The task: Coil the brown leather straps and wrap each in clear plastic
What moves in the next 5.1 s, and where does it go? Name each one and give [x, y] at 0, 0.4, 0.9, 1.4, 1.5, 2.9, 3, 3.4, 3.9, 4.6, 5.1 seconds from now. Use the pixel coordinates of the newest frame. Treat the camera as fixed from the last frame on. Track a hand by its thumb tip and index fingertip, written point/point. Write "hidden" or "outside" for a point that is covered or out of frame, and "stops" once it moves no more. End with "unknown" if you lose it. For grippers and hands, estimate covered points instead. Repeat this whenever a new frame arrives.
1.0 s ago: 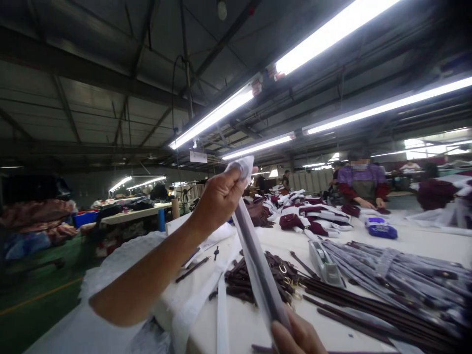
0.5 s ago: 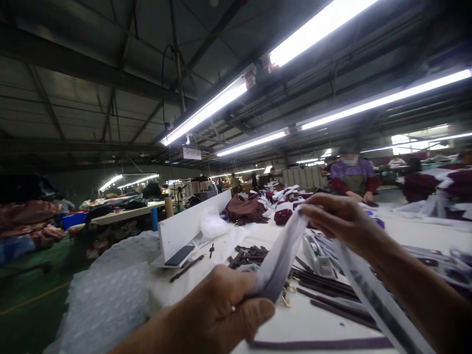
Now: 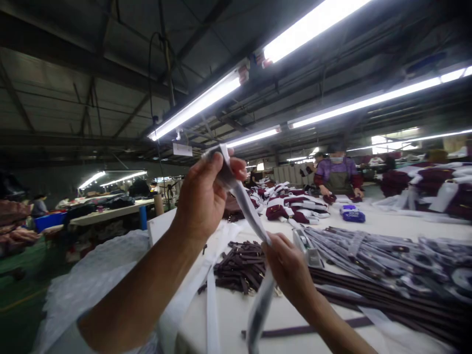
brown strap in clear plastic sleeve: [249, 211] [274, 246] [234, 237] [246, 279] [248, 284] [265, 331] [265, 336] outside outside outside outside
left hand: [222, 159]/[238, 160] [248, 258]/[242, 262] [228, 213]/[246, 230] [253, 279]/[247, 287] [256, 295]/[250, 303] outside outside outside outside outside outside
right hand: [262, 257]/[258, 251] [290, 230]/[278, 224] [245, 269]/[233, 286] [281, 302]/[267, 278] [283, 286]/[268, 272] [281, 341]/[278, 343] unknown

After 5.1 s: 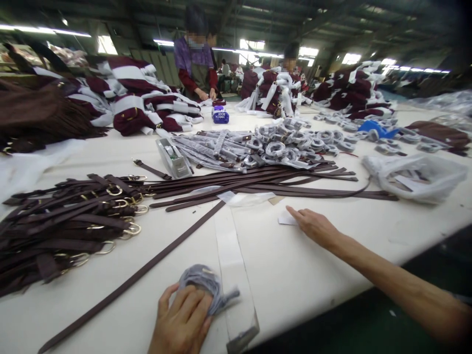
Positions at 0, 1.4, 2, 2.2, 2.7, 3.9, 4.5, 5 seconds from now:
brown strap in clear plastic sleeve: [204, 287] [179, 277] [125, 314] [120, 322] [144, 309] [175, 308] [170, 307] [171, 301]
tan and white paper strip: [291, 218] [292, 229] [206, 281] [203, 278] [171, 309] [186, 305] [183, 310] [191, 314]
left hand: [206, 310]/[214, 301] [179, 299]/[177, 284] [109, 333]/[126, 302] [104, 343]/[120, 308] [138, 333]/[154, 308] [186, 319]/[175, 286] [185, 316]/[185, 310] [183, 324]/[190, 318]
right hand: [303, 222]/[288, 210] [277, 208]/[282, 210] [204, 277]/[221, 269] [199, 276]/[217, 268] [176, 327]/[177, 309] [190, 312]/[186, 305] [187, 311]/[189, 317] [199, 300]/[189, 316]

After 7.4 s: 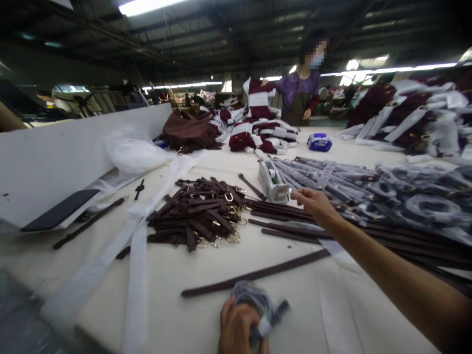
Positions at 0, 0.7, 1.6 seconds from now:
brown strap in clear plastic sleeve: [256, 306] [265, 334] outside
tan and white paper strip: [263, 325] outside outside
left hand: [262, 323]/[263, 317] outside outside/[295, 352]
right hand: [290, 199]/[290, 207] outside outside

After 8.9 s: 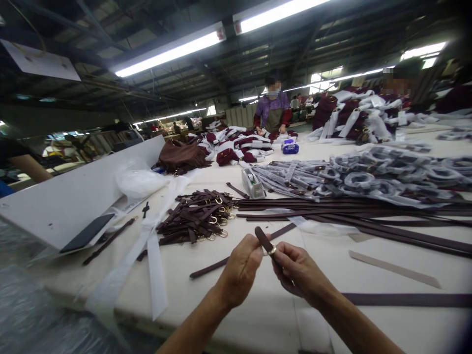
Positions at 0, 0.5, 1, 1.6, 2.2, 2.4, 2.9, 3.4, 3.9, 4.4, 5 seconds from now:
long brown leather strap: [369, 300] [386, 296] [395, 306] [409, 293] [417, 297] [423, 296] [414, 298] [405, 298] [400, 295] [409, 286] [407, 297]
short brown strap with gold buckle: [264, 253] [276, 266] [285, 271] [278, 297] [281, 296] [282, 296] [282, 299] [282, 298] [286, 294] [260, 288] [262, 249]
left hand: [263, 247]/[271, 236] [292, 262]/[287, 262] [304, 270]/[300, 270] [301, 269]/[296, 273] [300, 276]/[295, 281] [301, 277]/[297, 282] [301, 280]/[296, 285] [300, 282]/[295, 287] [301, 281]/[295, 287] [302, 300]/[299, 298] [293, 268]/[296, 266]
right hand: [273, 251]/[276, 261] [300, 243]/[289, 244] [305, 244]/[299, 253] [325, 248]/[310, 248] [334, 247]/[316, 252] [340, 247]/[313, 252] [326, 256]/[318, 259] [322, 255]/[321, 259] [316, 268]/[311, 267] [319, 256]/[315, 258] [299, 265]/[288, 245]

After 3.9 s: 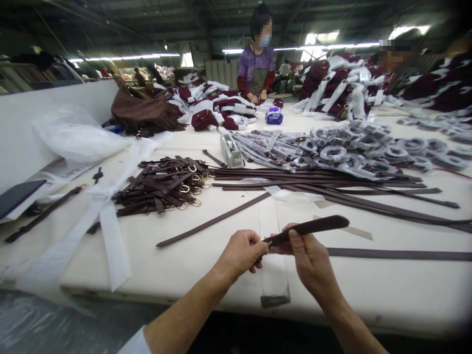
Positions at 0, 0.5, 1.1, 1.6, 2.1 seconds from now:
long brown leather strap: [358, 253] [365, 245] [359, 253] [358, 252] [363, 254]
short brown strap with gold buckle: [254, 258] [230, 254] [235, 217] [237, 210] [239, 204]
left hand: [270, 246]/[264, 251] [269, 262]/[266, 260] [264, 234]/[266, 232] [263, 232]/[266, 235] [268, 239]/[273, 241]
right hand: [286, 233]/[282, 232] [291, 222]/[286, 224] [271, 231]/[262, 212] [281, 234]/[280, 242] [273, 235]/[276, 227]

